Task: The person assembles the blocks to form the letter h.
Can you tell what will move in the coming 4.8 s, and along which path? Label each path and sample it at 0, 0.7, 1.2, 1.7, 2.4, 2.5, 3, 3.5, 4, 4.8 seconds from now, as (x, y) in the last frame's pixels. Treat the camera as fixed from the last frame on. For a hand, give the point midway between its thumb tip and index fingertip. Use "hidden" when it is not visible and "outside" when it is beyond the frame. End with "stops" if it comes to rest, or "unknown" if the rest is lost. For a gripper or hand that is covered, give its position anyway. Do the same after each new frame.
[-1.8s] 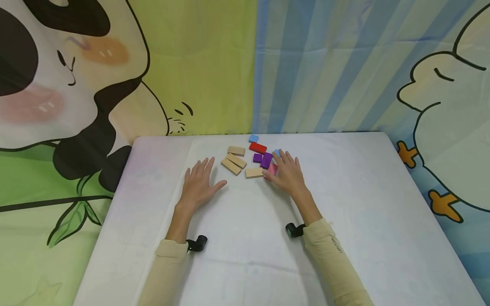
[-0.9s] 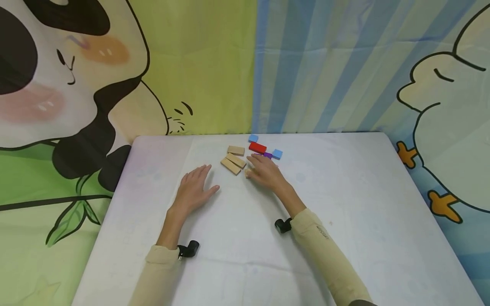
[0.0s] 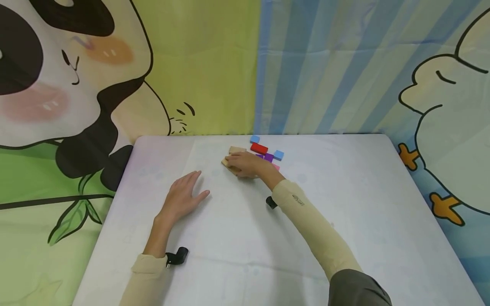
long plain wooden block: (229, 165) (228, 174) (228, 176) (228, 178) (224, 189) (222, 193) (217, 208) (213, 212) stops
left hand: (202, 181) (195, 183) stops
right hand: (228, 169) (225, 178) (223, 177) (224, 177) (219, 189) (217, 194) (212, 209) (207, 213) (230, 173) (236, 171)

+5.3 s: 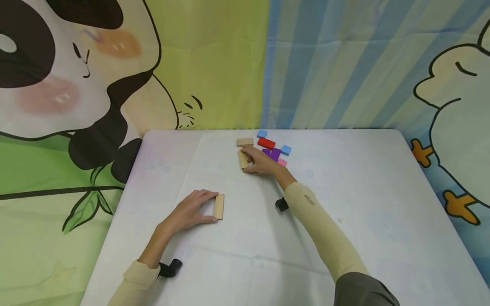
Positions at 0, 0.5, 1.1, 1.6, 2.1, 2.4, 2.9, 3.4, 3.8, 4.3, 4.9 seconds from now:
long plain wooden block: (243, 159) (243, 159) (237, 163) (224, 181) stops
left hand: (215, 209) (215, 208) (215, 208) (215, 208) (214, 208) (214, 208) (214, 208) (214, 208) (216, 203) (216, 201) (217, 198)
right hand: (239, 160) (238, 158) (233, 165) (221, 181) (218, 183) (218, 183) (219, 181) (218, 181) (219, 180) (224, 177) (239, 148)

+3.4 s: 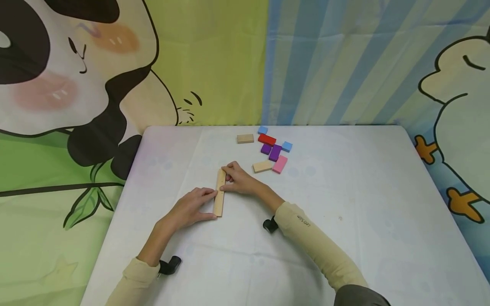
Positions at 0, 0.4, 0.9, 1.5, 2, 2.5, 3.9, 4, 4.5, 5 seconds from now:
short darker wooden block: (245, 139) (245, 139) (245, 139) (245, 139) (243, 139) (240, 140) (239, 138) (237, 141) (223, 153) (223, 160)
left hand: (214, 205) (215, 201) (215, 198) stops
right hand: (218, 178) (219, 177) (223, 174) (239, 145) (240, 137) (237, 140) (237, 138) (235, 141) (221, 155) (222, 161)

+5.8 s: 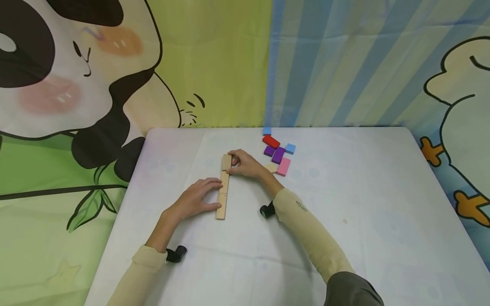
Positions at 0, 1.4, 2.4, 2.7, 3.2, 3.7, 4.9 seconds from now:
short light wooden block: (272, 168) (272, 168) (272, 168) (272, 168) (267, 168) (263, 168) (262, 170)
right hand: (225, 163) (225, 163) (226, 163) (227, 160) (247, 152) (262, 167) (260, 173)

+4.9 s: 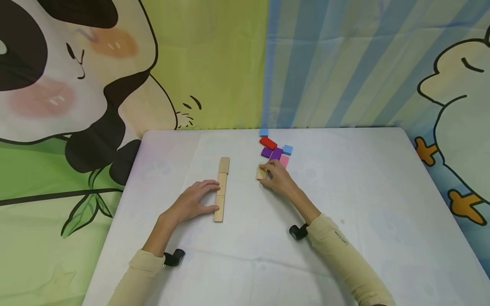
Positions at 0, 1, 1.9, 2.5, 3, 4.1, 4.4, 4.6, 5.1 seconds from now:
short light wooden block: (261, 173) (237, 158) (226, 148) stops
right hand: (258, 175) (234, 160) (224, 147) (223, 148) (223, 149) (223, 146) (227, 142) (237, 140) (270, 148)

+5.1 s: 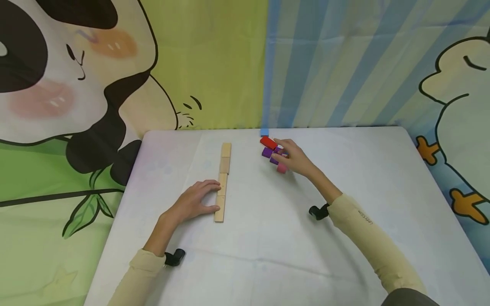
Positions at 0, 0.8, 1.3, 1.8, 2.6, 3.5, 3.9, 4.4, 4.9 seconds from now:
pink block: (282, 167) (282, 162) (282, 163) (272, 195) (264, 210) stops
right hand: (271, 148) (282, 163) (282, 165) (270, 196) (262, 211) (262, 213) (263, 211) (273, 177) (273, 163)

